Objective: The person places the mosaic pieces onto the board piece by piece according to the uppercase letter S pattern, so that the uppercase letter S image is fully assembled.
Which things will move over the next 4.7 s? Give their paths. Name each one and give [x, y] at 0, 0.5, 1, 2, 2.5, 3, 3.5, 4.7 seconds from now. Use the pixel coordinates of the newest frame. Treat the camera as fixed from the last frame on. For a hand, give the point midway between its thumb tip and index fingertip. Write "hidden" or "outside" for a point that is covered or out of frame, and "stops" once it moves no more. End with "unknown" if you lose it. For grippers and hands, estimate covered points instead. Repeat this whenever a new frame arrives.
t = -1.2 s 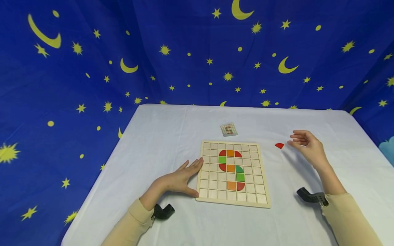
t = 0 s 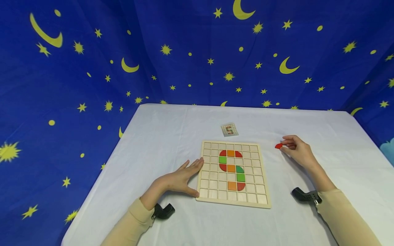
red quarter-circle mosaic piece: [279, 146] [277, 146] [277, 146] [276, 145] [275, 147] [278, 138] [264, 141] [224, 179]
right hand: [281, 143] [279, 142] [277, 143] [278, 144] [277, 144] [280, 136] [266, 139] [222, 179]

